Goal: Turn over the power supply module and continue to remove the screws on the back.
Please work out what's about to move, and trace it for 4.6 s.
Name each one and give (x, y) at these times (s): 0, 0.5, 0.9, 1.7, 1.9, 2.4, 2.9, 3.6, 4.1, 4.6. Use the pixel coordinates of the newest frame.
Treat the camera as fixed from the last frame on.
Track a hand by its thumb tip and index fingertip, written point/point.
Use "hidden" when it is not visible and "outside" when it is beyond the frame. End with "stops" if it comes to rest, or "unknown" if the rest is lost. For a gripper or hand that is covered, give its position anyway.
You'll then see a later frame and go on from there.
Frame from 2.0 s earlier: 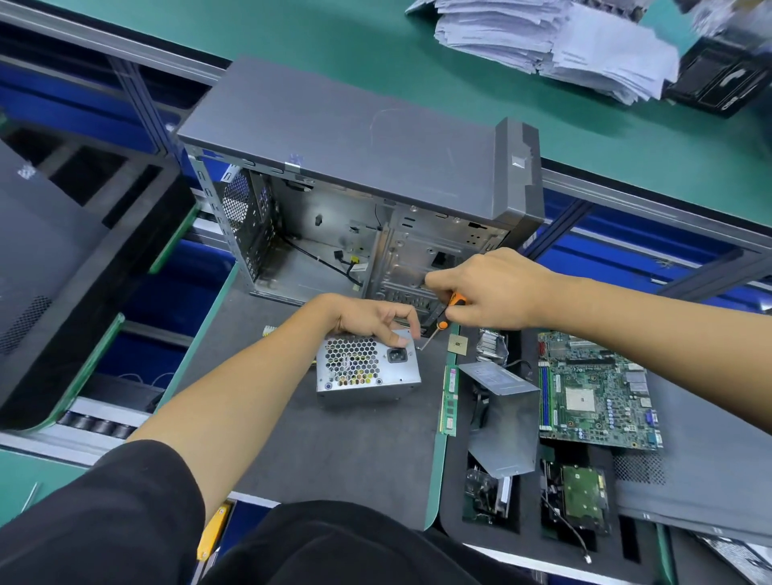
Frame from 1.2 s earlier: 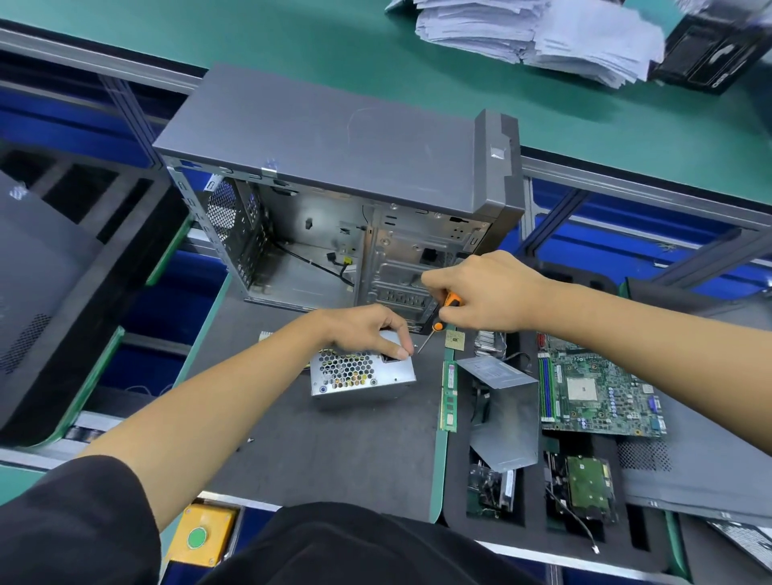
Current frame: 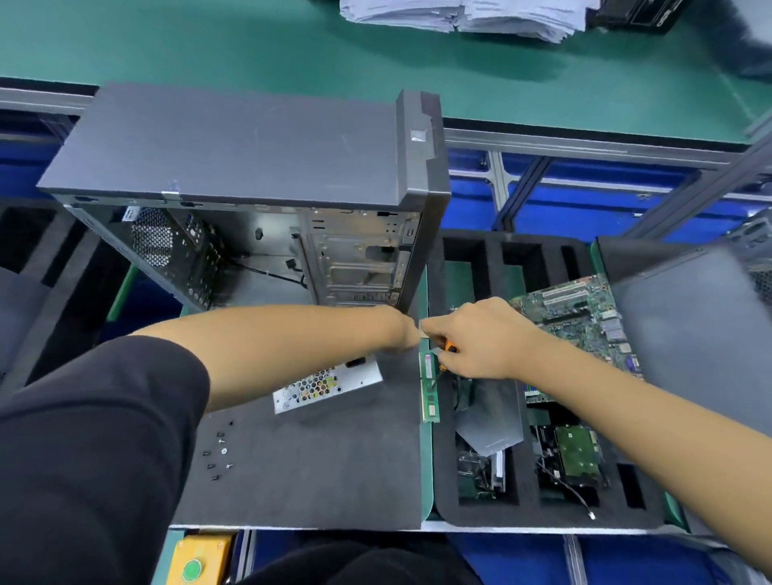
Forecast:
orange-handled screwdriver: (448, 349) (466, 355) (458, 326) (334, 347) (315, 357) (311, 345) (366, 354) (495, 386) (520, 398) (534, 384)
grey plastic air shroud: (490, 417) (490, 417) (490, 417) (490, 417) (490, 417) (490, 417) (490, 417) (490, 417) (483, 396) (493, 389)
left hand: (403, 348)/(404, 343) (417, 350)/(419, 350) (389, 333)/(387, 324) (226, 424)/(216, 419) (207, 428)/(201, 427) (210, 436)/(209, 430) (184, 417)/(191, 408) (241, 421)/(231, 421) (330, 462)/(309, 477) (465, 473)/(460, 451)
right hand: (442, 348)/(446, 342) (465, 355)/(471, 352) (467, 309)/(471, 303) (339, 328)/(332, 328) (323, 334)/(309, 335) (323, 326)/(310, 325) (359, 319)/(368, 332) (483, 366)/(492, 373) (499, 402)/(528, 393) (522, 389)/(542, 396)

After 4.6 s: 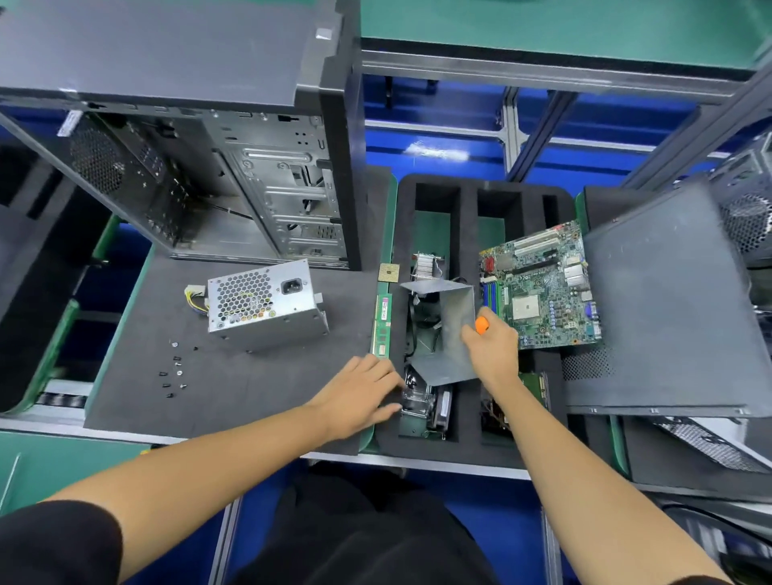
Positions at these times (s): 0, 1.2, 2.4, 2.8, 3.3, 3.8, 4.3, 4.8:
orange-handled screwdriver: (481, 326) (458, 225) (464, 218) (403, 209) (312, 224) (260, 220) (247, 221) (245, 228)
grey plastic air shroud: (443, 332) (437, 259) (445, 269) (415, 261) stops
left hand: (400, 405)/(400, 386) (411, 362)/(413, 364) (425, 367)/(427, 357) (368, 300)/(367, 287) (260, 285)/(243, 271) (252, 271)/(243, 264) (261, 280)/(250, 273) (265, 281)/(263, 276)
right hand: (471, 332)/(485, 337) (452, 238)/(457, 239) (456, 233)/(470, 224) (398, 180)/(403, 182) (316, 197)/(325, 204) (255, 194)/(271, 203) (249, 210)/(248, 209) (245, 221)/(252, 219)

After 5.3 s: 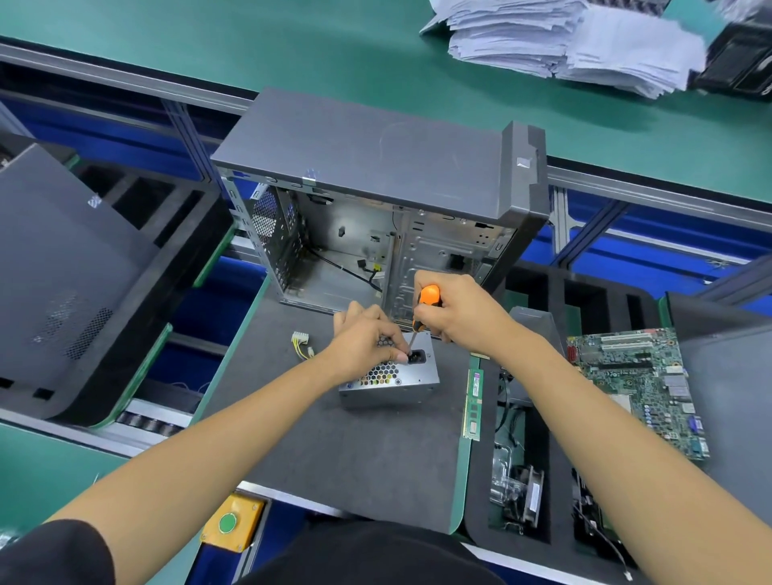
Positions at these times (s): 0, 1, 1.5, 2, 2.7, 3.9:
orange-handled screwdriver: (421, 316) (413, 309) (415, 310) (414, 308) (411, 313) (406, 326)
left hand: (411, 358)/(407, 352) (400, 349)/(407, 339) (425, 339)/(409, 341) stops
right hand: (418, 309)/(427, 310) (403, 304)/(420, 306) (408, 311)/(405, 298) (406, 314)/(406, 306) (416, 314)/(402, 306) (399, 314)/(395, 307)

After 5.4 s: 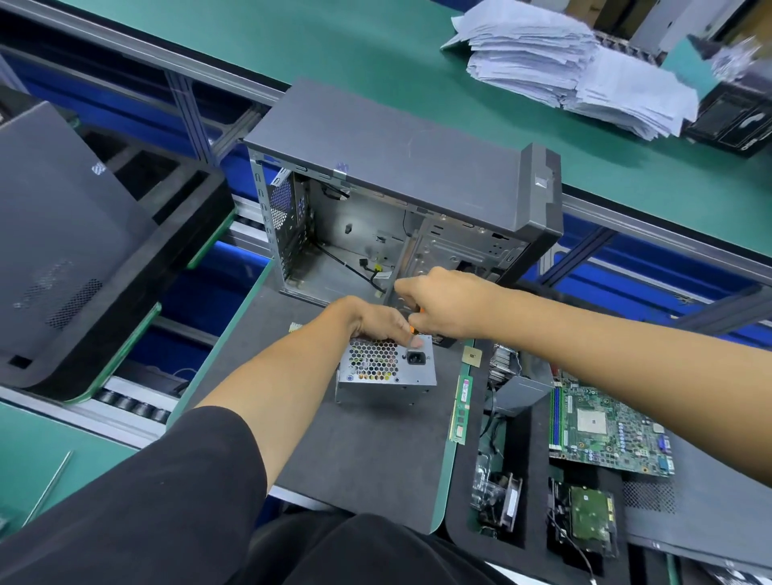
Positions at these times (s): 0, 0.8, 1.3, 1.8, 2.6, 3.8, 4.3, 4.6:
orange-handled screwdriver: (413, 328) (417, 323) (420, 320) (423, 336) (430, 329) (413, 328) stops
right hand: (412, 315)/(417, 307) (435, 333)/(415, 330) (418, 320)/(421, 317) (426, 324)/(418, 331) (448, 324)/(419, 319) (409, 312)/(418, 309) (418, 324)/(411, 319) (416, 314)/(409, 309)

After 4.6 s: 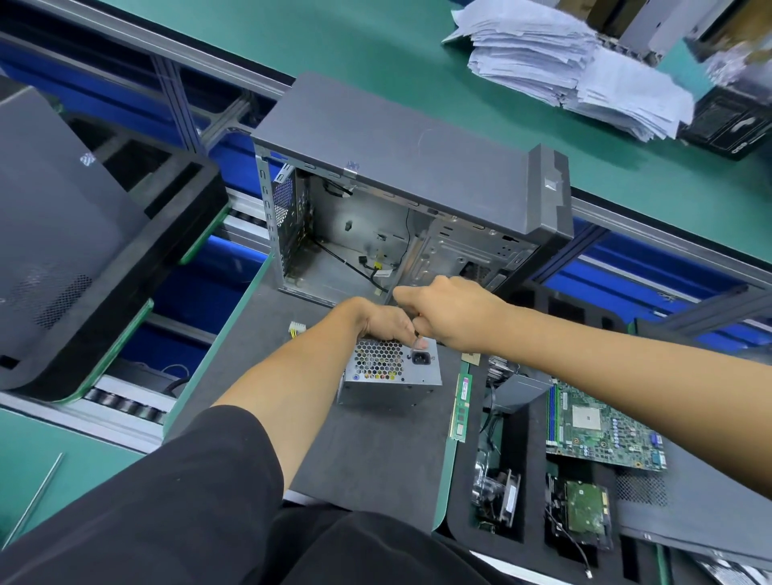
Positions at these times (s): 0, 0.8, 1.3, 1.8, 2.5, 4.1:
left hand: (428, 347)/(413, 347) (429, 347)/(414, 347) (413, 347)/(414, 350) (417, 339)/(408, 343) (422, 335)/(419, 340) (439, 336)/(414, 339)
right hand: (424, 315)/(418, 310) (430, 315)/(427, 315) (409, 324)/(423, 311) (447, 338)/(427, 331) (425, 325)/(426, 318) (433, 310)/(429, 308)

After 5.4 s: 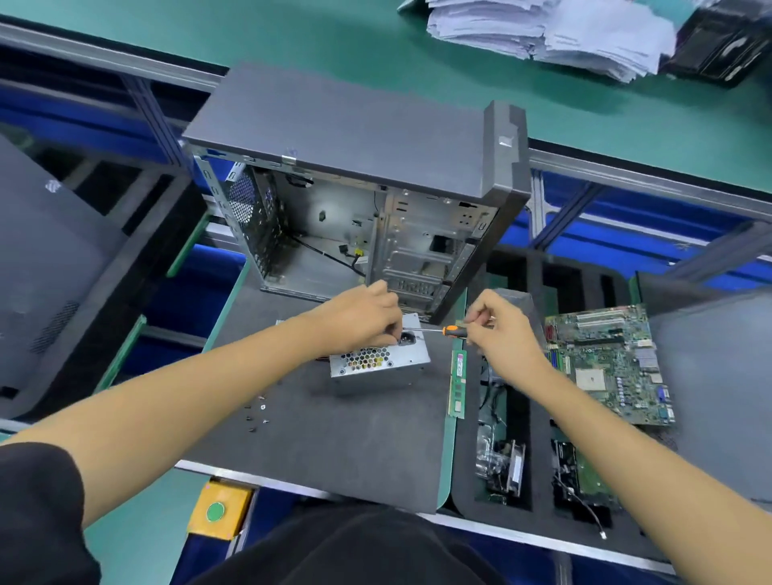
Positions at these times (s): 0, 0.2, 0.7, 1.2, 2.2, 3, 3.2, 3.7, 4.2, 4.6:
orange-handled screwdriver: (454, 330) (454, 338) (465, 340) (472, 339) (483, 330) (474, 311) (475, 305) (477, 306) (476, 308) (471, 309)
left hand: (400, 341)/(396, 333) (386, 337)/(388, 331) (376, 337)/(385, 334) (398, 338)/(395, 318) (412, 317)/(413, 318) (410, 309)/(411, 310) (416, 308)/(424, 304) (402, 289)/(412, 297) (423, 302)/(398, 321) (425, 319)/(420, 324)
right hand: (475, 332)/(472, 325) (475, 341)/(473, 335) (486, 345)/(484, 339) (489, 346)/(490, 344) (502, 332)/(504, 333) (489, 315)/(490, 311) (491, 308)/(488, 303) (491, 304)/(491, 300) (494, 307)/(491, 304) (486, 306)/(483, 304)

